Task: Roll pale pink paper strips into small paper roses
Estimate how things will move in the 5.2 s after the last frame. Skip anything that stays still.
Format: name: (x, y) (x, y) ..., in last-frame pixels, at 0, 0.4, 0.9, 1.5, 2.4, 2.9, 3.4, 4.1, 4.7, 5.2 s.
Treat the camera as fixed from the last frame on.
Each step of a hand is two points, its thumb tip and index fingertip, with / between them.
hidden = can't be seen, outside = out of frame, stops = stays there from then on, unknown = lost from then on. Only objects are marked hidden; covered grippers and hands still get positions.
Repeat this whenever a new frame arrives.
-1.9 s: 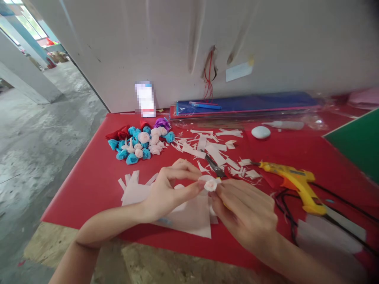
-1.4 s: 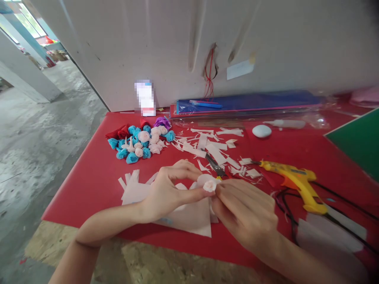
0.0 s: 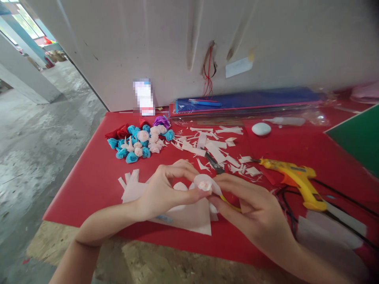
pale pink paper rose being rolled: (205, 186) (204, 183) (219, 196) (221, 212) (215, 207) (209, 198) (208, 198) (201, 194) (200, 189) (201, 187)
left hand: (208, 193)/(207, 192) (209, 187)/(208, 189) (202, 199)/(220, 206) (211, 208)/(215, 218) (217, 209)/(209, 208) (212, 200)/(203, 201) (213, 206)/(206, 200) (207, 201)/(205, 205) (208, 196)/(201, 198) (210, 195)/(204, 198)
right hand: (209, 193)/(209, 199) (211, 188)/(206, 194) (218, 191)/(212, 203) (217, 210)/(209, 215) (212, 204)/(207, 218) (206, 203)/(205, 206) (208, 198)/(214, 220) (206, 202)/(207, 211) (205, 199)/(206, 208) (205, 195)/(207, 205)

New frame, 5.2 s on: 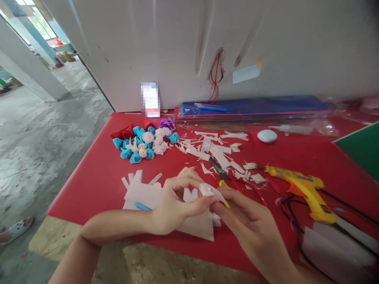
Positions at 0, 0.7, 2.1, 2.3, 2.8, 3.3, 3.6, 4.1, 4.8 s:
pale pink paper rose being rolled: (207, 191) (209, 189) (212, 200) (214, 205) (213, 206) (211, 205) (214, 201) (214, 202) (227, 219)
left hand: (216, 199)/(211, 202) (214, 198)/(215, 198) (221, 211)/(214, 208) (223, 216)/(216, 210) (220, 210)/(213, 210) (220, 212)/(211, 211) (221, 208)/(220, 207) (222, 212)/(218, 208) (232, 221)/(223, 214)
right hand: (211, 199)/(213, 209) (211, 201)/(212, 203) (212, 205)/(215, 215) (212, 210)/(213, 220) (221, 207)/(215, 213) (221, 208)/(208, 216) (228, 205)/(215, 216) (215, 203)/(217, 227) (221, 211)/(208, 216)

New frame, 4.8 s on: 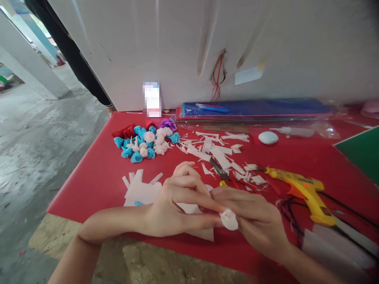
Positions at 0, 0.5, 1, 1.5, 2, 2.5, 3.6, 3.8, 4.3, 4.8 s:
pale pink paper rose being rolled: (229, 219) (231, 214) (228, 216) (236, 210) (231, 216) (227, 218) (225, 207) (225, 208) (229, 200) (219, 221)
left hand: (234, 222)/(225, 215) (222, 212)/(220, 207) (224, 214)/(214, 214) (223, 214)/(217, 211) (229, 220)/(218, 214) (225, 221)/(211, 220) (221, 213)/(213, 208) (221, 213)/(212, 207) (215, 219)/(209, 215) (216, 204)/(209, 218)
right hand: (223, 212)/(209, 216) (230, 207)/(216, 209) (222, 208)/(210, 213) (222, 215)/(217, 234) (220, 225)/(213, 248) (215, 222)/(213, 236) (215, 210)/(212, 223) (215, 209)/(215, 225) (229, 195)/(220, 200) (224, 205)/(213, 214)

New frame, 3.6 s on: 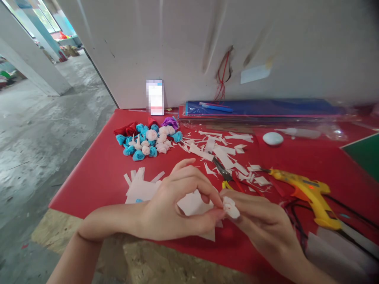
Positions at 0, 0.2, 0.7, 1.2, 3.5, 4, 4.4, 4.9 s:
pale pink paper rose being rolled: (231, 208) (231, 208) (234, 201) (225, 222) (223, 213) (218, 207) (221, 211) (230, 226)
left hand: (227, 214)/(219, 208) (226, 213)/(218, 208) (220, 220)/(215, 215) (222, 205)/(215, 219) unknown
right hand: (220, 210)/(217, 224) (221, 209)/(220, 226) (235, 196)/(225, 201) (229, 206)/(218, 215) (217, 214)/(213, 233) (219, 216)/(219, 235) (222, 215)/(219, 231) (231, 215)/(222, 225)

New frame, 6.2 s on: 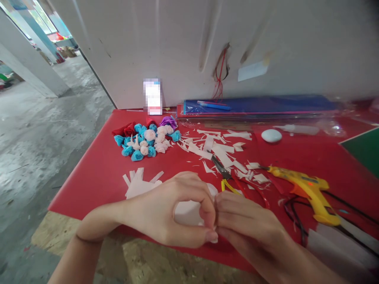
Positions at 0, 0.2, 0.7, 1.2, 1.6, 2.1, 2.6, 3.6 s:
pale pink paper rose being rolled: (213, 236) (211, 235) (215, 238) (214, 238) (220, 228) (217, 230) (210, 233) (208, 237)
left hand: (218, 238)/(208, 234) (215, 232)/(206, 232) (220, 226)/(226, 236) (218, 224)/(215, 234) (213, 207)/(215, 222) (216, 208)/(226, 229) (214, 228)/(210, 228) (216, 234)/(208, 233)
right hand: (224, 225)/(206, 237) (220, 221)/(205, 235) (218, 228)/(205, 236) (214, 228)/(211, 240) (222, 221)/(219, 233) (222, 224)/(214, 233) (212, 225)/(204, 236) (210, 226)/(208, 241)

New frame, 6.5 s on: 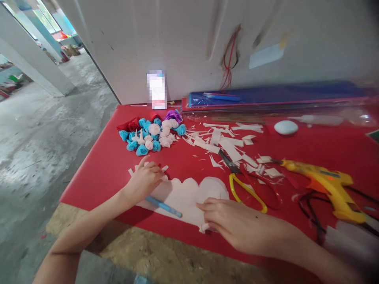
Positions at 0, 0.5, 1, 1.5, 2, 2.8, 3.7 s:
left hand: (163, 177)/(164, 179) (166, 175)/(164, 177) (163, 177)/(168, 178) (163, 178)/(168, 178) (167, 176)/(167, 179) (166, 173)/(166, 177) (166, 169)/(163, 171)

